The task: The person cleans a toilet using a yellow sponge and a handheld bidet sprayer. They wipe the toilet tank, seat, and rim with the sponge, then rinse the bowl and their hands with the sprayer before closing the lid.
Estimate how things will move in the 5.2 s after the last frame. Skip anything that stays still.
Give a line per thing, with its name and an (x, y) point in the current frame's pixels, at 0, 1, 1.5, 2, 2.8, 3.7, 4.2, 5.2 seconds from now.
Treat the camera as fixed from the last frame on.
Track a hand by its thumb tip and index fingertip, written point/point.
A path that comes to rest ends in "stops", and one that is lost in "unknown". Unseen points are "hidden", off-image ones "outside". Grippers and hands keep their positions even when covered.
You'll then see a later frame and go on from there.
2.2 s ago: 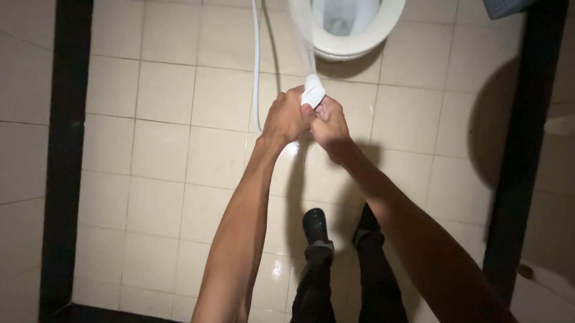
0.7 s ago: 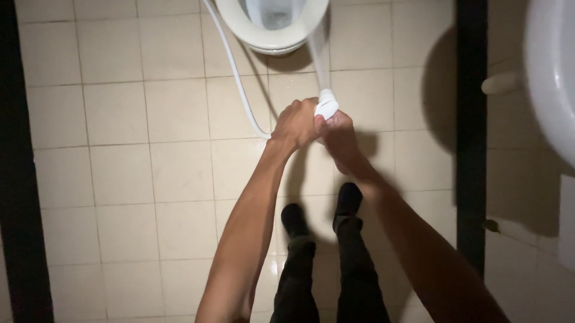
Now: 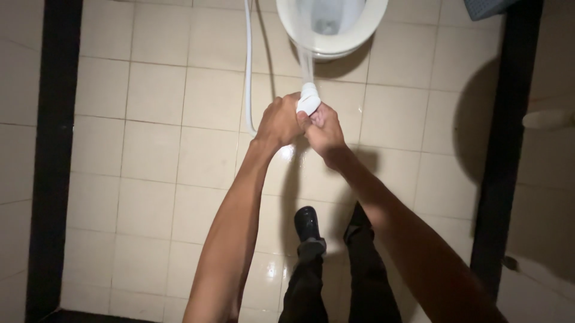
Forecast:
white handheld bidet sprayer: (308, 101) (332, 74) (353, 53) (379, 50) (352, 79) (314, 69) (361, 67) (329, 35)
left hand: (305, 119)/(305, 112) (330, 94)/(326, 84) (356, 71)/(348, 66) (380, 64)/(374, 60) (341, 93)/(339, 89) (314, 85)/(311, 79) (355, 86)/(351, 81) (328, 53)/(322, 50)
right hand: (299, 112)/(294, 106) (323, 83)/(319, 81) (347, 62)/(341, 63) (369, 60)/(365, 61) (344, 87)/(339, 85) (306, 79)/(301, 74) (351, 78)/(347, 76) (322, 47)/(317, 45)

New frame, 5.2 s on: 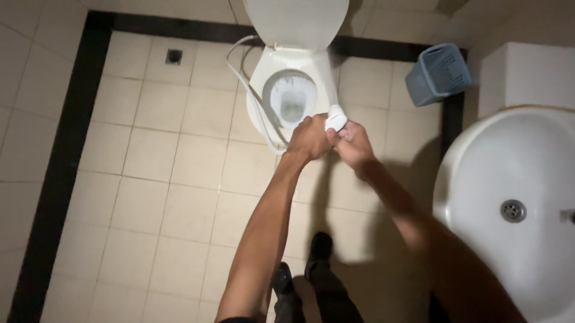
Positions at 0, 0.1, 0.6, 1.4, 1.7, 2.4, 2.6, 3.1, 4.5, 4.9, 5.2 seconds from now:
white handheld bidet sprayer: (335, 120) (339, 111) (279, 76) (210, 69) (188, 35) outside outside outside outside stops
white toilet lid: (296, 20) (296, 20) (296, 20) (296, 20) (296, 20) (296, 20) (296, 20) (296, 20) (296, 20) (296, 20) outside
left hand: (333, 136)/(328, 131) (337, 129)/(331, 123) (282, 92)/(281, 85) (218, 79)/(214, 65) (199, 45)/(195, 34) outside outside outside (230, 6)/(232, 1) (257, 20)/(259, 4) (258, 6)/outside
right hand: (328, 129)/(324, 126) (331, 122)/(328, 117) (272, 90)/(270, 75) (209, 85)/(209, 65) (184, 51)/(183, 34) outside outside outside (273, 17)/(270, 3) (302, 29)/(306, 13) (301, 23)/(305, 3)

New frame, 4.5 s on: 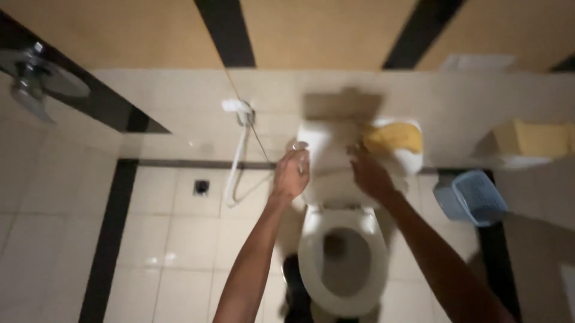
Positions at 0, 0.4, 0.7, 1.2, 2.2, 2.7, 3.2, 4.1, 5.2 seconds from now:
white toilet lid: (337, 184) (337, 184) (376, 156) (372, 140) (367, 192) (364, 198) (367, 194) (333, 220) (333, 220)
left hand: (306, 157)/(307, 150) (331, 162)/(332, 143) (332, 147)/(330, 135) (326, 137)/(336, 123) (338, 210)/(340, 199) (327, 245)/(338, 232) (343, 239)/(336, 213) (295, 282)/(282, 250) (238, 192)/(202, 145)
right hand: (352, 163)/(349, 149) (381, 168)/(385, 149) (379, 158)/(384, 138) (378, 141)/(380, 130) (388, 209)/(392, 201) (386, 243)/(387, 238) (388, 240)/(391, 224) (384, 265)/(400, 229) (384, 162)/(395, 95)

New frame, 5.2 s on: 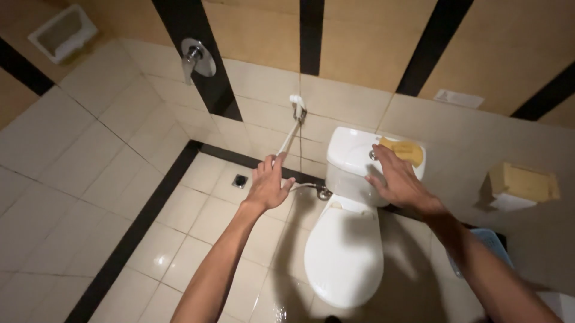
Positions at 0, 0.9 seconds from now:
left hand: (292, 181)/(283, 153) (302, 148)/(302, 128)
right hand: (370, 177)/(377, 146) (346, 136)/(355, 118)

